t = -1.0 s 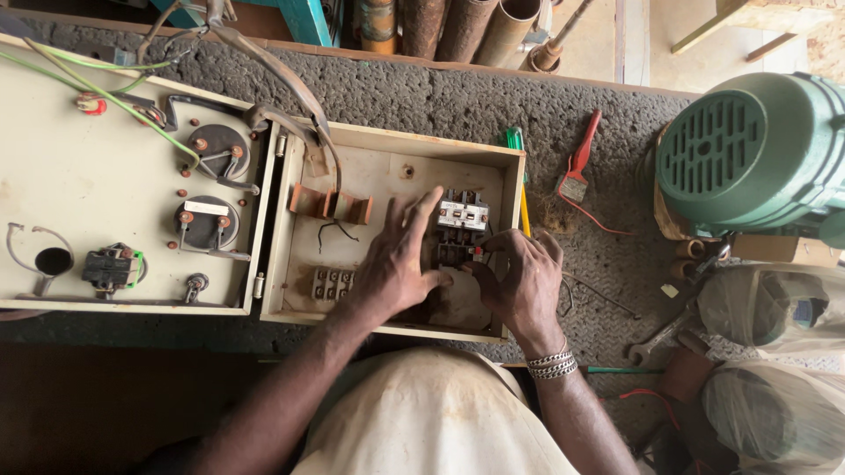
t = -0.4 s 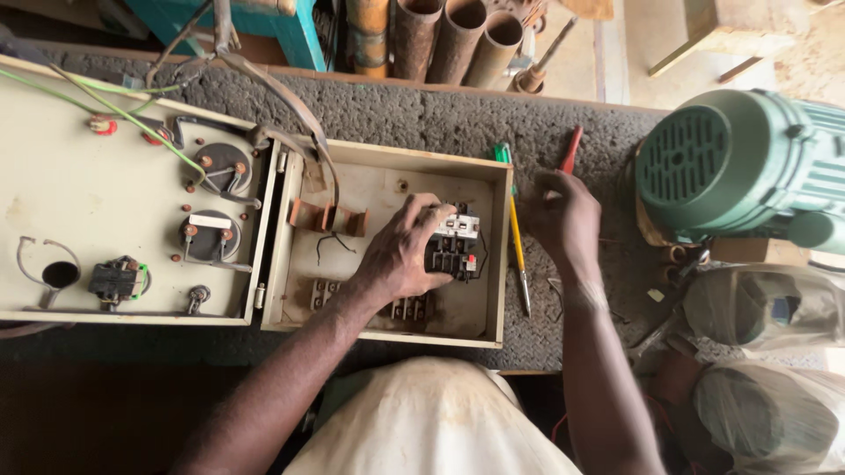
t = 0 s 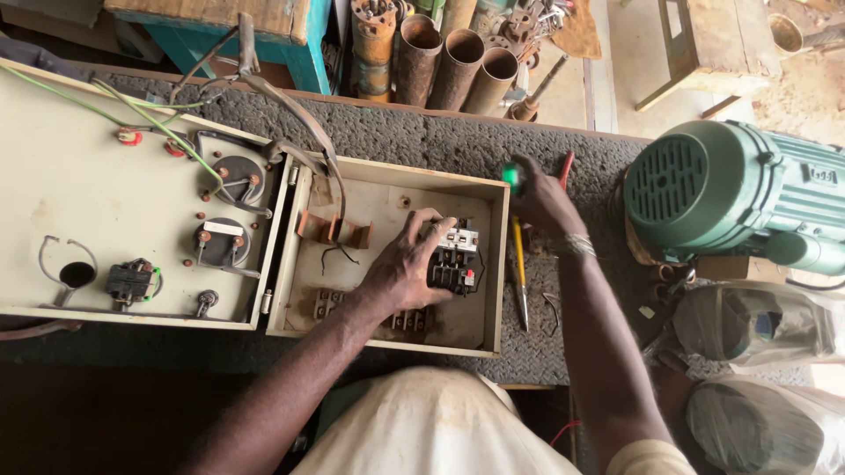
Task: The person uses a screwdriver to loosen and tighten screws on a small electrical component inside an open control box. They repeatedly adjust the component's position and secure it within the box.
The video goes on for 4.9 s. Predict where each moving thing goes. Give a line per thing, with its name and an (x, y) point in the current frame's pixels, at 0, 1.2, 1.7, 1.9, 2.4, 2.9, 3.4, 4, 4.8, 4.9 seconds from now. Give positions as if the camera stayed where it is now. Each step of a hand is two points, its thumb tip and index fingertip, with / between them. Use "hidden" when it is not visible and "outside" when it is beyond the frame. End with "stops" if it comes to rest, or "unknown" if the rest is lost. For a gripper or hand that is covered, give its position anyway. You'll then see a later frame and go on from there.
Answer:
green-handled screwdriver with yellow shaft: (516, 230) (553, 241) (543, 245) (533, 245) (532, 243) (518, 238) (529, 228) (524, 229) (532, 223) (539, 236)
right hand: (520, 194)/(515, 156) (561, 238)/(680, 218) (577, 244)/(659, 224) (569, 251)/(659, 238) (562, 253)/(693, 246) (577, 272)/(560, 258) (643, 188)/(613, 237) (634, 190)/(602, 189) (636, 202)/(594, 203) (644, 205)/(614, 204)

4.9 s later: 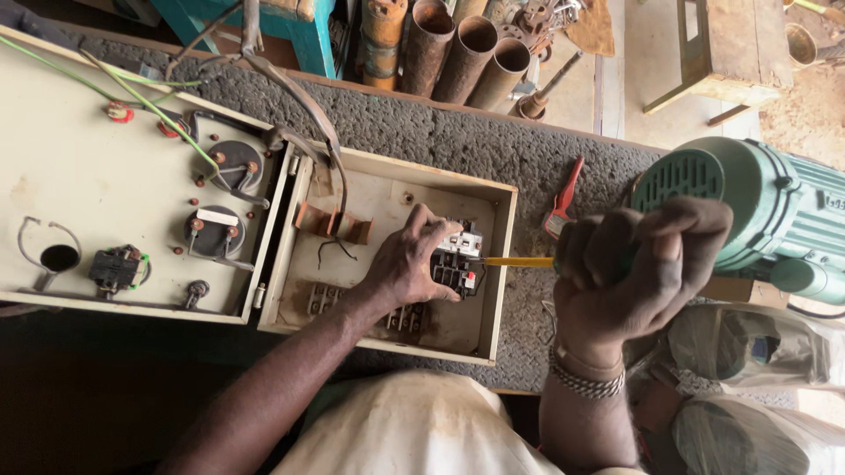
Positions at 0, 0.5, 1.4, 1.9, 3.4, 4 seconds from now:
green-handled screwdriver with yellow shaft: (565, 261) (559, 255) (567, 261) (566, 266) (554, 248) (524, 260)
left hand: (454, 302)/(458, 227) (456, 302)/(458, 226) (463, 264)/(472, 250) (461, 264)/(468, 254) (466, 265)/(468, 250) (489, 272)/(505, 247)
right hand: (676, 236)/(640, 230) (693, 243)/(630, 262) (704, 244)/(638, 244) (694, 257)/(634, 264) (679, 240)/(627, 209) (605, 238)/(565, 226)

